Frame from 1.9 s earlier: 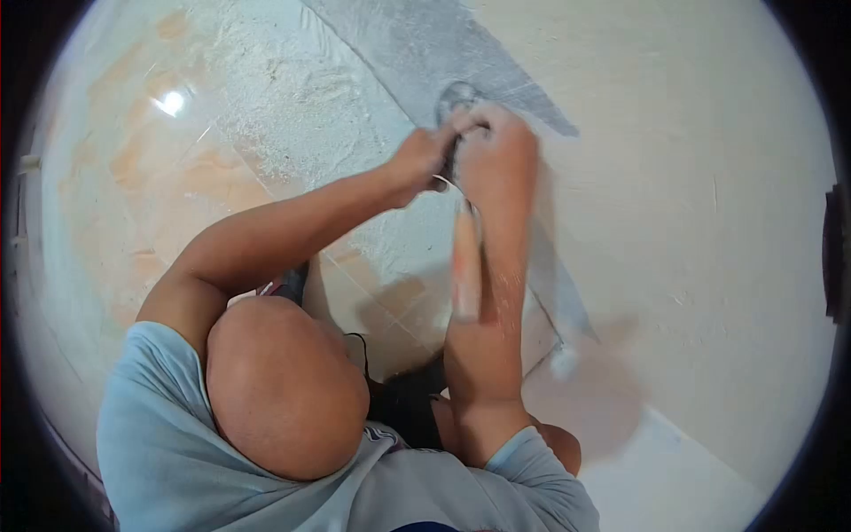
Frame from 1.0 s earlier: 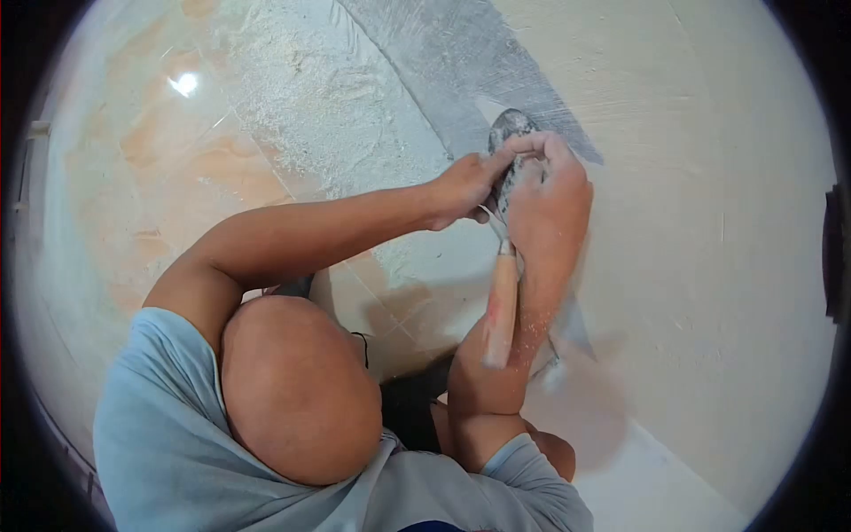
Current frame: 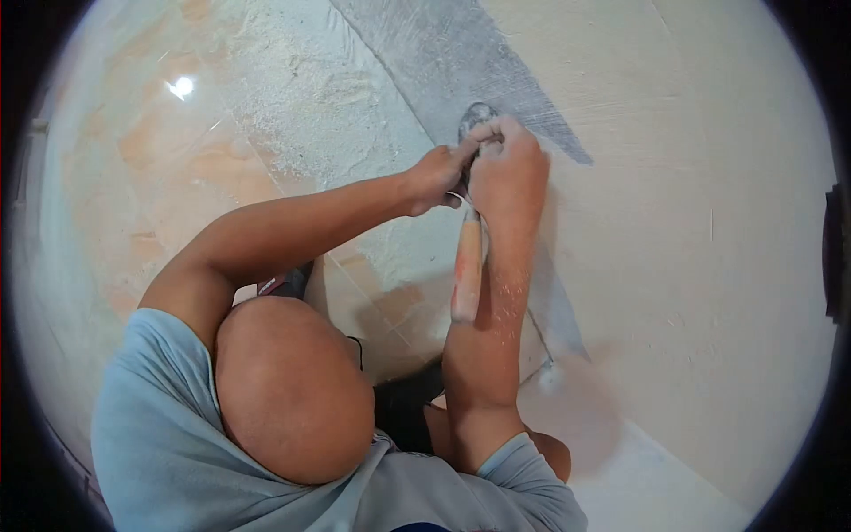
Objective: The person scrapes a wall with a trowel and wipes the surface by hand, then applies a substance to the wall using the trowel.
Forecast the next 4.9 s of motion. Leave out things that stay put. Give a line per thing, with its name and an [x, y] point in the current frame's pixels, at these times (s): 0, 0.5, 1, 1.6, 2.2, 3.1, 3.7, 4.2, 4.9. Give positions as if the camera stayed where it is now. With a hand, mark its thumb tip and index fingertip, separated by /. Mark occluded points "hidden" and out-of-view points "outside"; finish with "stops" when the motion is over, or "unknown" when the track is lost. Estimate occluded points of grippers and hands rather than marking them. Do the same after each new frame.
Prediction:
metal trowel with wooden handle: [467, 173] [454, 167] [456, 167] [471, 173] [471, 172] [526, 222] [550, 240] [544, 240] [493, 186]
left hand: [479, 132]/[479, 177] [466, 128]/[478, 166] [468, 125]/[475, 166] [484, 130]/[484, 181] [485, 127]/[478, 180] [538, 167]/[521, 223] [566, 183]/[541, 233] [558, 179]/[536, 232] [509, 140]/[504, 193]
right hand: [493, 144]/[483, 138] [481, 141]/[473, 137] [482, 136]/[471, 132] [504, 150]/[492, 140] [511, 153]/[500, 145] [563, 198]/[554, 192] [592, 223]/[580, 213] [583, 216]/[575, 212] [533, 169]/[519, 163]

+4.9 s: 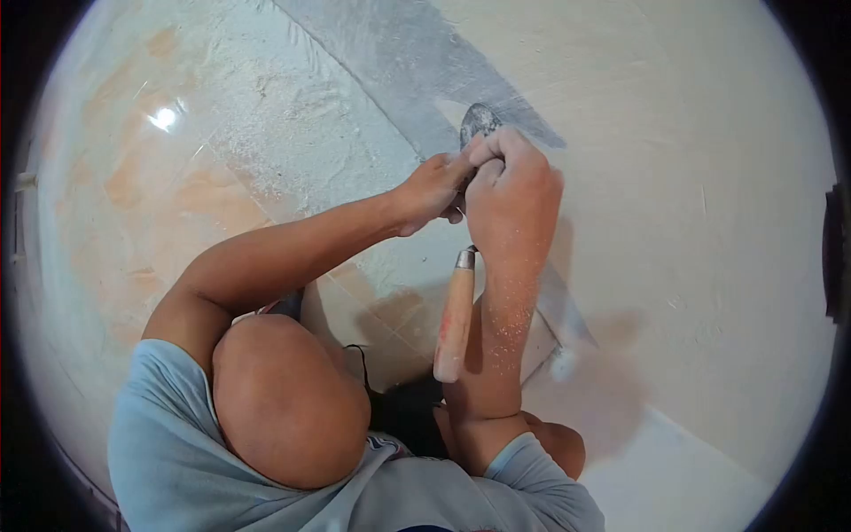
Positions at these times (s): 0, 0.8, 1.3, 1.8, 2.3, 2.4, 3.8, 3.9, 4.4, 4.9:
metal trowel with wooden handle: [467, 186] [459, 180] [418, 168] [455, 196] [589, 258] [597, 254] [590, 281] [584, 281] [587, 285] [595, 311]
left hand: [478, 135]/[482, 189] [468, 128]/[474, 185] [433, 135]/[444, 167] [444, 150]/[459, 188] [512, 201]/[542, 140] [477, 135]/[472, 77] [475, 252]/[471, 254] [458, 257]/[452, 252] [556, 265]/[535, 194] [574, 329]/[626, 274]
right hand: [504, 164]/[488, 160] [490, 151]/[480, 147] [435, 145]/[434, 144] [444, 207]/[468, 160] [601, 270]/[597, 253] [607, 265]/[611, 240] [598, 297]/[589, 274] [592, 299]/[582, 271] [588, 301]/[592, 245] [601, 330]/[636, 245]

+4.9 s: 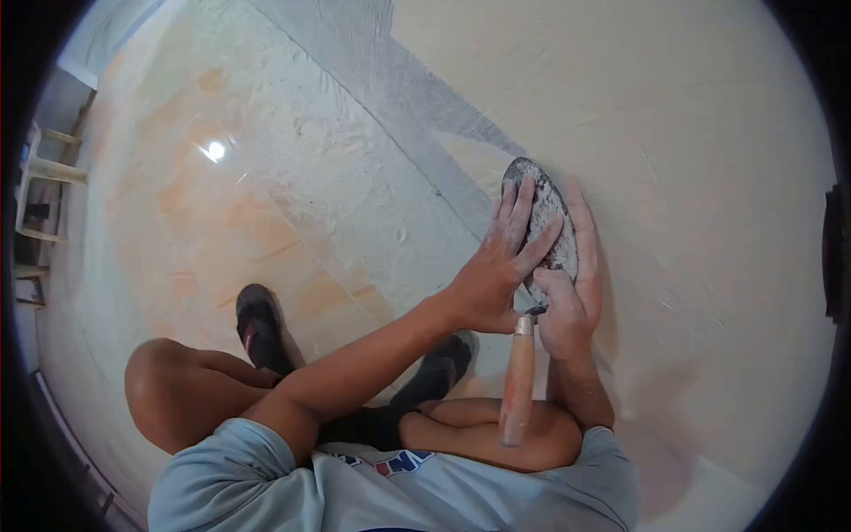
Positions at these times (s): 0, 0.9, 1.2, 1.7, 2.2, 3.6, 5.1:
metal trowel with wooden handle: [545, 259] [540, 259] [538, 256] [538, 257] [528, 248] [523, 238] [511, 224]
left hand: [543, 296]/[565, 215] [563, 265]/[589, 208] [562, 272]/[597, 220] [575, 284]/[593, 213] [563, 281]/[593, 255] [556, 262]/[581, 233] [550, 239]/[566, 211]
right hand: [549, 273]/[569, 186] [555, 274]/[540, 233] [549, 275]/[538, 242] [480, 292]/[519, 299] [492, 321]/[517, 322] [485, 285]/[500, 294] [459, 253]/[475, 273]

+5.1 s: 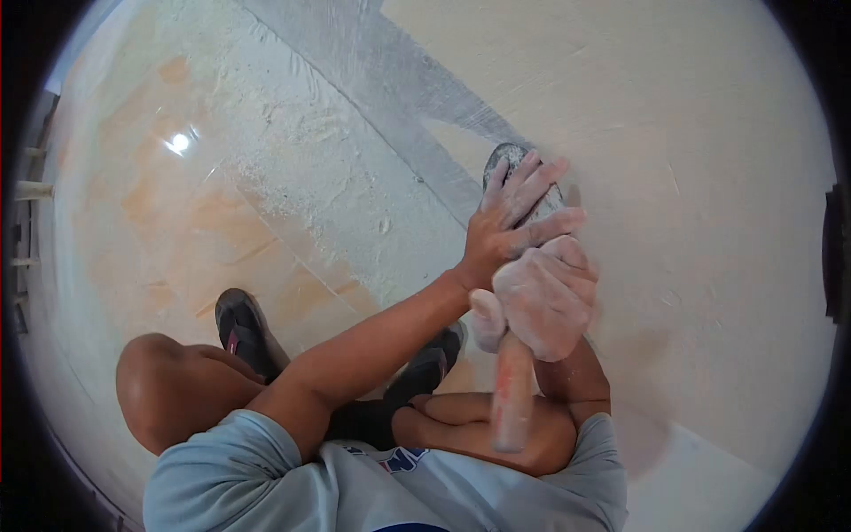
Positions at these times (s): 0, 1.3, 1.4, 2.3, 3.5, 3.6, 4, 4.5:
metal trowel with wooden handle: [529, 233] [510, 227] [526, 230] [538, 243] [511, 224] [496, 214] [491, 210] [482, 201]
left hand: [559, 241]/[579, 215] [556, 248]/[582, 206] [558, 248]/[589, 209] [561, 258]/[598, 228] [539, 234]/[569, 206] [533, 226]/[560, 200] [527, 221]/[551, 194] [517, 214]/[542, 188]
right hand: [485, 274]/[502, 292] [476, 266]/[490, 284] [499, 268]/[508, 283] [528, 281]/[527, 292] [478, 248]/[493, 269] [468, 243]/[485, 264] [457, 241]/[479, 262] [447, 221]/[460, 247]

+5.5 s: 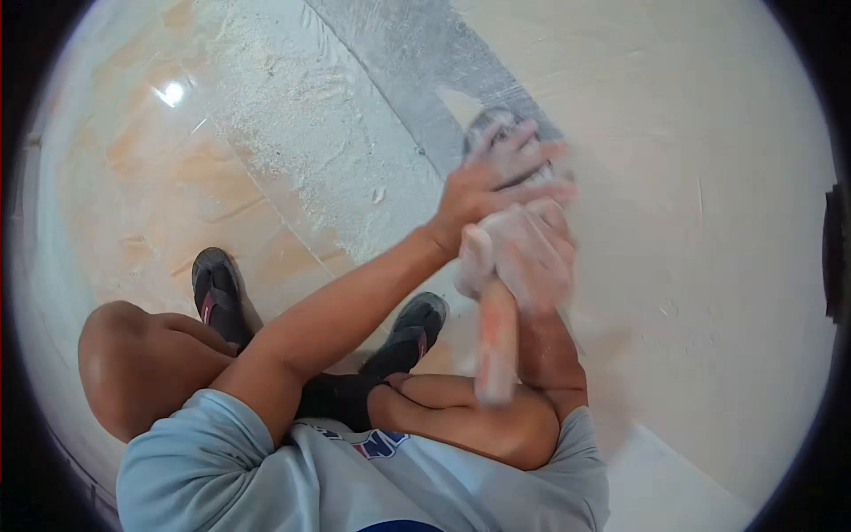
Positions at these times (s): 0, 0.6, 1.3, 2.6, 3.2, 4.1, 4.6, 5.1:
metal trowel with wooden handle: [511, 192] [480, 163] [495, 178] [499, 173] [483, 165] [533, 225] [536, 223] [526, 234]
left hand: [536, 212]/[566, 189] [517, 192]/[542, 162] [522, 199]/[548, 170] [537, 204]/[561, 182] [520, 192]/[537, 151] [488, 144]/[461, 90] [442, 144]/[449, 155] [473, 114]/[516, 137]
right hand: [470, 222]/[486, 242] [454, 165]/[465, 202] [448, 193]/[465, 225] [461, 214]/[483, 239] [452, 203]/[473, 229] [512, 255]/[532, 282] [510, 263]/[536, 287] [567, 333]/[597, 311]

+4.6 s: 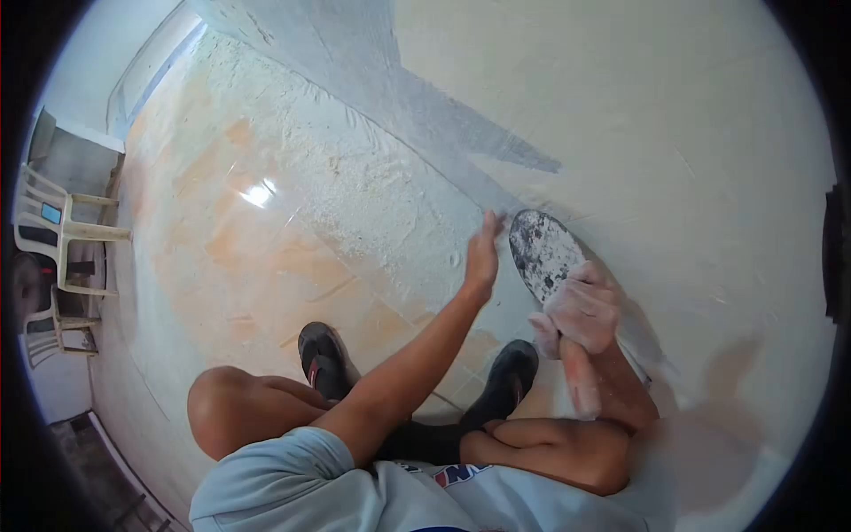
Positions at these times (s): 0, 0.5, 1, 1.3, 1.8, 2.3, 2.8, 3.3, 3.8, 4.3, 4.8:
metal trowel with wooden handle: [551, 269] [537, 281] [535, 279] [558, 288] [548, 283] [549, 278] [536, 257] [545, 261] [560, 280] [521, 251] [573, 297]
left hand: [484, 209]/[499, 214] [474, 196]/[513, 203] [515, 203]/[530, 202] [540, 219]/[551, 220] [541, 226]/[555, 222] [539, 221]/[560, 225] [532, 215]/[550, 213] [535, 216]/[555, 217] [554, 230]/[567, 232] [516, 205]/[537, 203] [565, 242]/[578, 243]
right hand: [532, 307]/[560, 322] [570, 359]/[565, 340] [542, 268]/[570, 227] [551, 243]/[566, 228] [555, 242]/[550, 220] [553, 239]/[550, 222] [538, 224]/[533, 215] [548, 231]/[540, 219] [570, 248]/[559, 230] [525, 221]/[519, 208] [581, 262]/[570, 245]

